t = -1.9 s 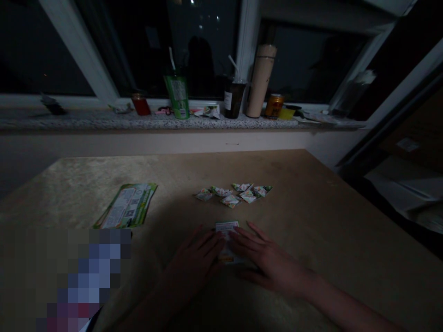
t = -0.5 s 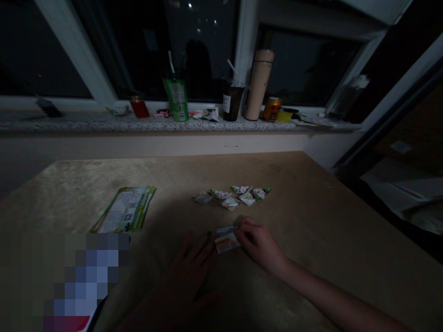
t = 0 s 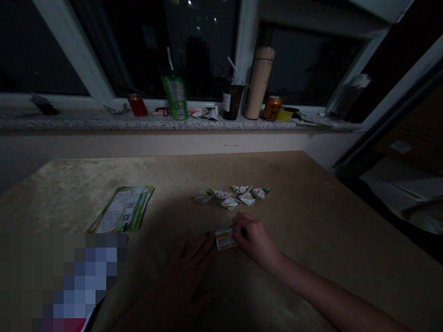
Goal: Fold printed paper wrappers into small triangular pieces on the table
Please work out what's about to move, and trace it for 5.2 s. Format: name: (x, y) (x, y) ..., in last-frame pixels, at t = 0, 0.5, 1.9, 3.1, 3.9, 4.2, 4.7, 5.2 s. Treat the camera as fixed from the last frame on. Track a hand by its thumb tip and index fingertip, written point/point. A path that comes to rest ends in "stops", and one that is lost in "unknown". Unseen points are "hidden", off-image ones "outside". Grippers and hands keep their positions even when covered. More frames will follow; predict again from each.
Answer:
left hand: (216, 295)/(222, 250) (217, 293)/(223, 251) (221, 287)/(226, 243) stops
right hand: (237, 229)/(238, 236) (231, 229)/(234, 234) (232, 227)/(232, 231) (231, 226)/(229, 227) (231, 225)/(229, 227) (238, 249)/(227, 239) (237, 267)/(228, 250) (243, 260)/(234, 247)

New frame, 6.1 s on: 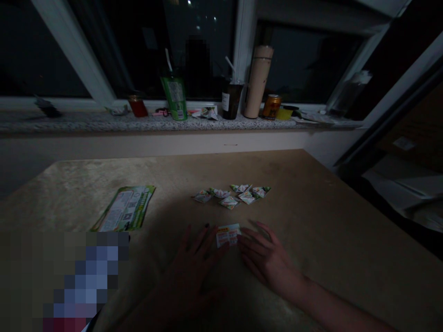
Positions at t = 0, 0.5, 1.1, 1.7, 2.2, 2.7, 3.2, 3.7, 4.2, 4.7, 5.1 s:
left hand: (224, 290)/(230, 245) (223, 294)/(230, 248) (219, 288)/(228, 248) (217, 282)/(226, 250) (219, 281)/(224, 251) (212, 253)/(217, 228) (209, 253)/(218, 235) (210, 266)/(229, 253) (215, 279)/(231, 267) (217, 281)/(232, 268) (215, 275)/(230, 258)
right hand: (244, 255)/(234, 248) (244, 256)/(233, 248) (240, 265)/(231, 249) (246, 254)/(237, 248) (248, 251)/(240, 245) (246, 254)/(235, 246) (246, 254)/(234, 242) (245, 261)/(232, 247) (244, 259)/(231, 245) (240, 269)/(232, 264) (239, 273)/(226, 256)

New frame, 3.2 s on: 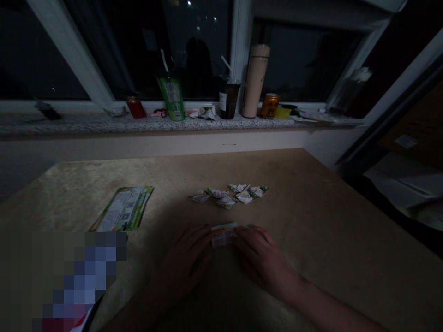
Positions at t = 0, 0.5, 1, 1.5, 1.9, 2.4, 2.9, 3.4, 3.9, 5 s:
left hand: (205, 253)/(215, 235) (207, 266)/(225, 253) (212, 278)/(228, 267) (214, 281)/(228, 268) (212, 275)/(227, 258) (208, 268)/(217, 240) (212, 282)/(219, 243) (211, 281)/(219, 242) (212, 280)/(221, 244) (213, 292)/(223, 248)
right hand: (243, 254)/(231, 242) (241, 261)/(228, 247) (241, 259)/(228, 245) (236, 269)/(228, 264) (235, 273)/(222, 256) (235, 272)/(222, 258) (236, 270)/(225, 260) (234, 268)/(224, 258) (231, 256)/(229, 256) (226, 233)/(230, 233)

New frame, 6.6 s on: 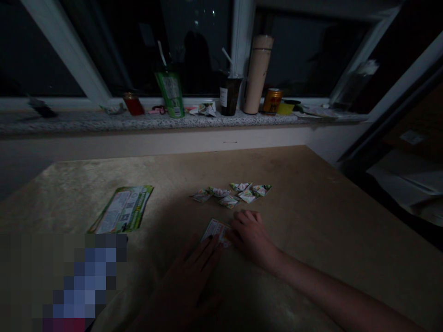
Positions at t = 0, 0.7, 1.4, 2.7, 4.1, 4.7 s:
left hand: (219, 296)/(226, 249) (217, 295)/(227, 251) (219, 304)/(225, 253) (224, 301)/(228, 248) (224, 305)/(228, 250) (223, 305)/(228, 250)
right hand: (228, 230)/(232, 232) (228, 231)/(232, 232) (228, 232)/(232, 233) (231, 235)/(229, 234) (245, 248)/(234, 242) (247, 249)/(238, 243)

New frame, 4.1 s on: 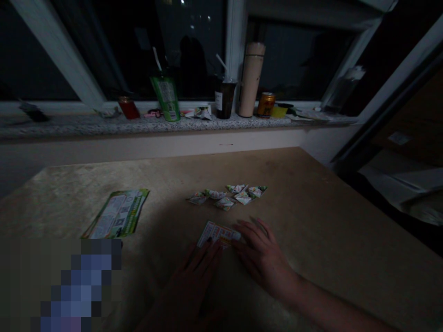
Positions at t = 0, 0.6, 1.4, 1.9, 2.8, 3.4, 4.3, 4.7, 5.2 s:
small printed paper wrapper: (217, 235) (218, 234) (216, 238) (218, 244) (219, 251) (226, 244) stops
left hand: (221, 307)/(225, 252) (221, 308)/(224, 252) (212, 281)/(228, 252) (210, 268)/(221, 250) (198, 260)/(211, 251) (202, 261)/(210, 242) (210, 268)/(222, 245) (219, 291)/(232, 252) (224, 299)/(235, 250)
right hand: (241, 250)/(231, 244) (244, 251)/(235, 245) (233, 254)/(225, 248) (236, 254)/(227, 250) (237, 266)/(228, 259) (240, 243)/(235, 244) (239, 238)/(232, 235) (239, 238)/(232, 233) (239, 245)/(231, 236)

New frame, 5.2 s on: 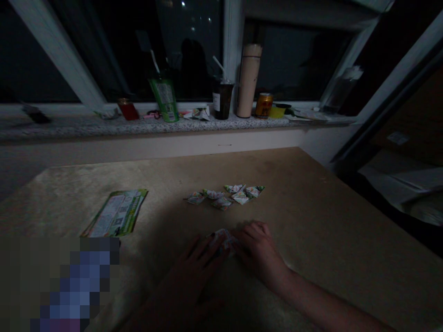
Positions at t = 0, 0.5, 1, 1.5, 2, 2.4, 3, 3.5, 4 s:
small printed paper wrapper: (225, 242) (222, 244) (221, 248) (218, 250) (217, 251) (218, 249) (216, 244) stops
left hand: (220, 298)/(232, 250) (221, 299)/(228, 250) (220, 297)/(224, 247) (212, 281)/(217, 240) (212, 281)/(216, 240) (213, 287)/(219, 246) (201, 322)/(216, 261) (201, 314)/(217, 261) (204, 307)/(218, 261)
right hand: (236, 245)/(228, 235) (234, 256)/(222, 240) (231, 268)/(216, 246) (228, 281)/(214, 249) (229, 288)/(214, 252) (228, 291)/(215, 254) (228, 297)/(214, 253) stops

